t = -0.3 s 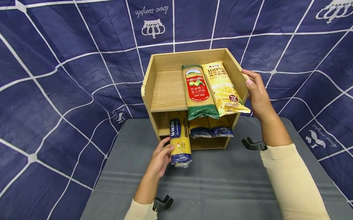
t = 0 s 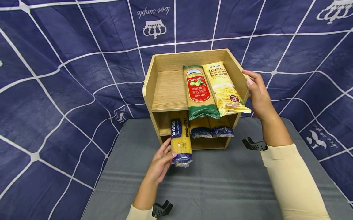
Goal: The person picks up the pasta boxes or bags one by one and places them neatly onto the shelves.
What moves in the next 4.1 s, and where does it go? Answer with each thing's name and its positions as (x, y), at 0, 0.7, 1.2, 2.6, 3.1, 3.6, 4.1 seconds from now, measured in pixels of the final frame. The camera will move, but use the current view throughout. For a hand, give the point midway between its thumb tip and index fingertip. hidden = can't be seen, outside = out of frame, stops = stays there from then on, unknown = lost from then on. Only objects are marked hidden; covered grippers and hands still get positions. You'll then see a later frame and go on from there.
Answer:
blue and yellow spaghetti bag: (180, 133) (180, 132) (180, 129) (181, 121) (181, 121) (181, 118) (180, 117)
left hand: (171, 146) (172, 151) (173, 146) (175, 138) (176, 135) (176, 131) (174, 128)

